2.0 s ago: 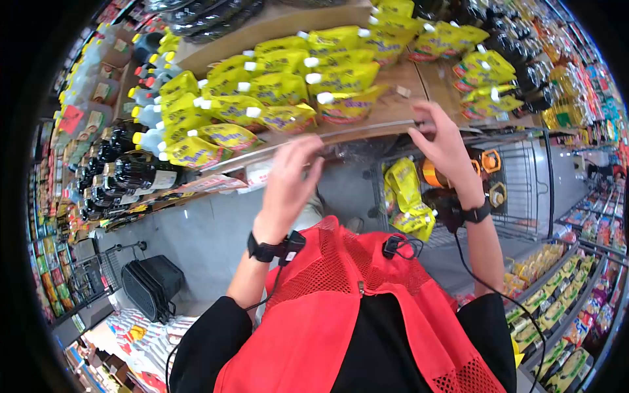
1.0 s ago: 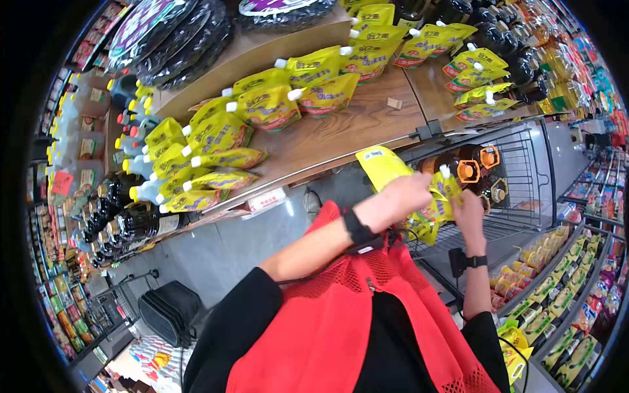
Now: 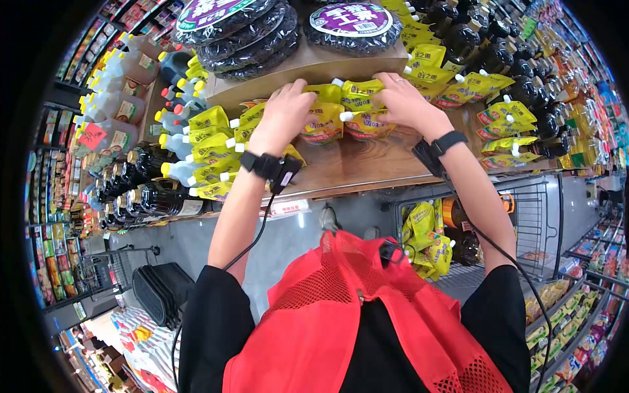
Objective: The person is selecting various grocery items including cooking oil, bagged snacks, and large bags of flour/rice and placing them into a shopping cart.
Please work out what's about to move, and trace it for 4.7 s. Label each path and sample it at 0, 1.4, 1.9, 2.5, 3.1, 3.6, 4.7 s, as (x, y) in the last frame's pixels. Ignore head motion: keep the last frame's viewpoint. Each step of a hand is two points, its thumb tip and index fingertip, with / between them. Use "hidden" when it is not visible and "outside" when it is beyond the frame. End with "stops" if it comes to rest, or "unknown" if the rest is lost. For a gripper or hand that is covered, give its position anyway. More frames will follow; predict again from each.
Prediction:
bunch of yellow sauce pouches: (319, 116) (429, 216) hidden hidden hidden hidden hidden
bunch of yellow sauce pouches: (366, 110) (433, 252) hidden hidden hidden hidden hidden
yellow spouted sauce pouch: (267, 156) (267, 156) (269, 160) (327, 185) (466, 245) (506, 230) (506, 230)
yellow spouted sauce pouch: (264, 172) (264, 172) (260, 191) (263, 180) (430, 210) (462, 236) hidden
left hand: (310, 117)/(307, 97) (442, 239)/(443, 231) (236, 208)/(233, 194) (218, 195)/(218, 192) (436, 208)/(436, 204) (501, 220)/(494, 219) (235, 238)/(239, 236)
right hand: (377, 101)/(378, 88) (450, 237)/(449, 230) (270, 192)/(268, 160) (319, 192)/(325, 192) (475, 255)/(475, 257) (452, 282)/(454, 278) (380, 269)/(390, 260)

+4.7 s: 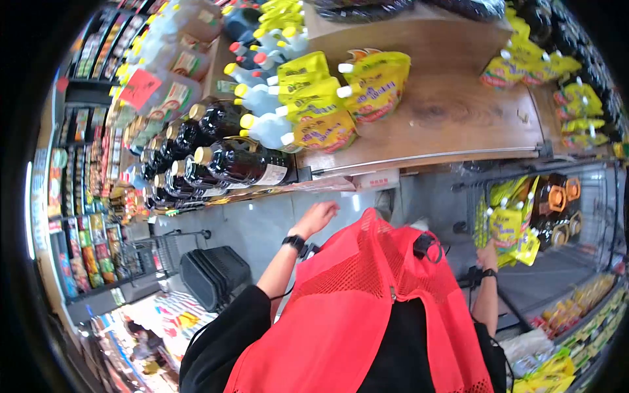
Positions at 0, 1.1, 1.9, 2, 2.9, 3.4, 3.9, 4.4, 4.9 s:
white dumpling flour bag: hidden (205, 377) (205, 377) (205, 377) (205, 377) (205, 377) (205, 377) (222, 385) (230, 387)
left hand: (334, 211)/(336, 209) (292, 333)/(295, 333) (269, 354)/(269, 350) (272, 356)/(274, 353) (289, 376)/(292, 374) (276, 384)/(278, 381) (227, 392)/(230, 390) (225, 385)/(232, 385) (231, 386)/(235, 386)
right hand: (480, 249)/(488, 239) (406, 289)/(411, 288) (313, 308)/(320, 307) (312, 307)/(318, 306) (283, 312)/(288, 310) (253, 327)/(256, 324) (200, 369)/(200, 367) (215, 386)/(214, 379) (221, 387)/(222, 386)

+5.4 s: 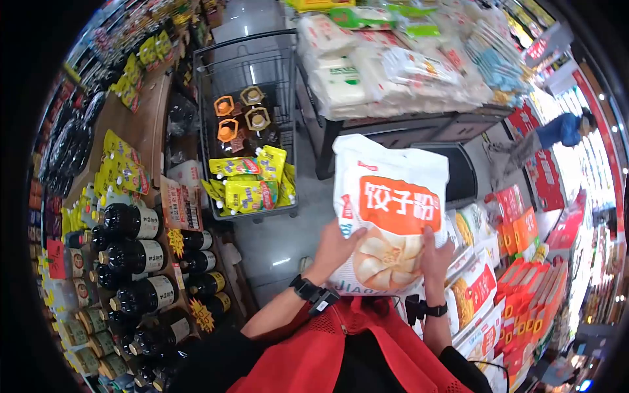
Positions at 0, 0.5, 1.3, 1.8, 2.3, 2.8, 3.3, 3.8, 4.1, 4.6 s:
wire shopping cart: (248, 128) (248, 128) (248, 128) (248, 128) (269, 114) (275, 130) (279, 159) (286, 187) (287, 206) (292, 217)
white dumpling flour bag: (390, 218) (288, 159) (236, 107) (249, 105) stops
red and white wheat flour bag: (474, 290) (474, 290) (474, 290) (474, 290) (474, 290) (474, 290) (483, 280) stops
left hand: (363, 228)/(357, 219) (256, 165)/(251, 161) (222, 105)/(218, 99) (237, 126)/(234, 117) (308, 190)/(307, 180) (321, 201)/(315, 196) (353, 252)/(348, 247) (379, 293)/(373, 288) (373, 311)/(366, 308) (400, 302)/(395, 302)
right hand: (429, 227)/(430, 226) (307, 131)/(310, 132) (237, 91)/(248, 82) (320, 143)/(321, 141) (426, 295)/(422, 297) (443, 328)/(442, 329) (499, 289)/(497, 305) (508, 286)/(506, 303) (502, 287)/(495, 295) (505, 288)/(499, 299)

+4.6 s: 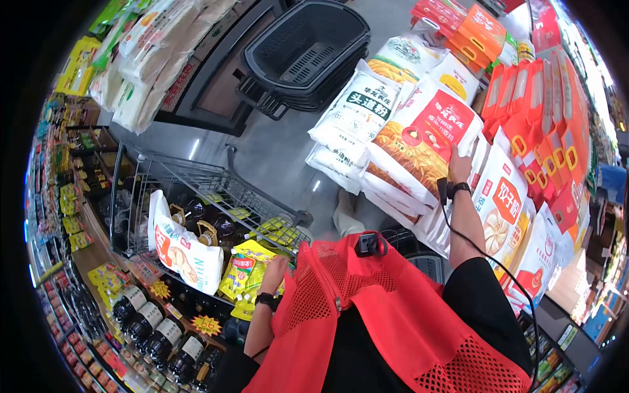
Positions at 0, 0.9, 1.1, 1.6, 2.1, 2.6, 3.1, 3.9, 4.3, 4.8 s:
red and white wheat flour bag: (430, 138) (415, 191) (380, 204) (187, 257) (178, 252) (193, 216) stops
white dumpling flour bag: (499, 208) (499, 208) (499, 208) (499, 208) (499, 208) (507, 203) (507, 203) (316, 294) (161, 311) (159, 266)
left hand: (287, 260)/(288, 260) (375, 175)/(359, 176) (319, 213)/(308, 214) (167, 305)/(171, 305) (168, 276)/(161, 275) (332, 211)/(325, 201) (489, 217)/(476, 208) (275, 349)/(270, 334) (161, 355)/(163, 347) (165, 305)/(163, 306)
right hand: (453, 144)/(460, 160) (421, 185)/(422, 198) (377, 200)/(381, 204) (154, 284)/(160, 275) (199, 238)/(201, 229) (515, 222)/(524, 227) (518, 222)/(516, 230) (355, 286)/(366, 272) (143, 314)/(151, 304) (184, 270)/(188, 255)

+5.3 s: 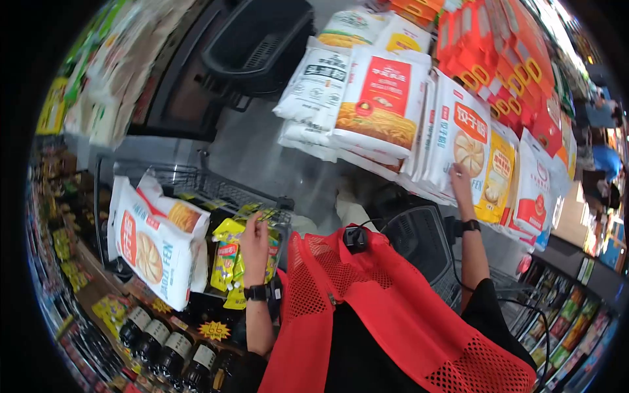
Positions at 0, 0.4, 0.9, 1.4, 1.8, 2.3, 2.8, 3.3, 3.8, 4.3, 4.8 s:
white dumpling flour bag: (462, 140) (462, 142) (450, 142) (435, 173) (359, 195) (159, 263) (170, 258) (169, 266) (133, 259) stops
white dumpling flour bag: hidden hidden hidden hidden (449, 149) (449, 149) (449, 149) (449, 149) (449, 149) (468, 132) (465, 135)
left hand: (263, 223)/(261, 217) (434, 146)/(426, 144) (444, 157)/(434, 148) (413, 186)/(403, 176) (303, 271)/(298, 257) (149, 349)/(151, 341) (154, 337)/(160, 335) (163, 348)/(166, 344) (202, 283)/(193, 276) (461, 133)/(448, 131) (466, 146)/(450, 140)
right hand: (446, 168)/(449, 165) (488, 156)/(489, 165) (476, 168)/(472, 175) (461, 189)/(447, 195) (402, 213)/(402, 214) (139, 306)/(145, 295) (152, 297)/(158, 289) (152, 303)/(158, 287) (360, 193)/(364, 189) (482, 150)/(491, 159) (481, 164)/(494, 165)

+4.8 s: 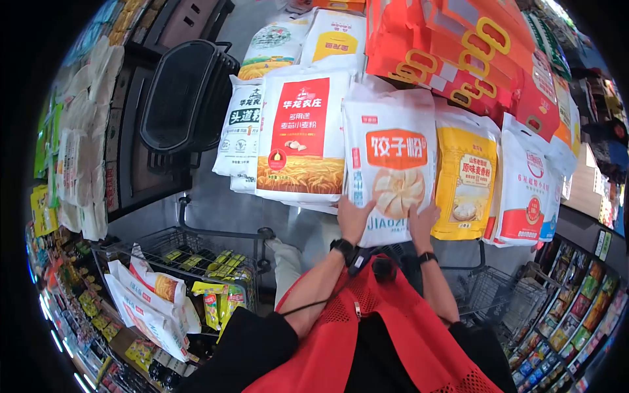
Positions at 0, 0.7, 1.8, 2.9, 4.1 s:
white dumpling flour bag: (393, 167) (370, 252) (194, 389) (143, 351) (211, 363)
red and white wheat flour bag: (305, 133) (305, 133) (305, 133) (305, 133) (302, 175)
left hand: (374, 204)/(353, 198) (318, 294)/(310, 280) outside (174, 390)/(170, 390) (275, 196)/(269, 197)
right hand: (412, 207)/(434, 201) (388, 284)/(383, 278) outside (169, 365)/(165, 358) (317, 189)/(332, 175)

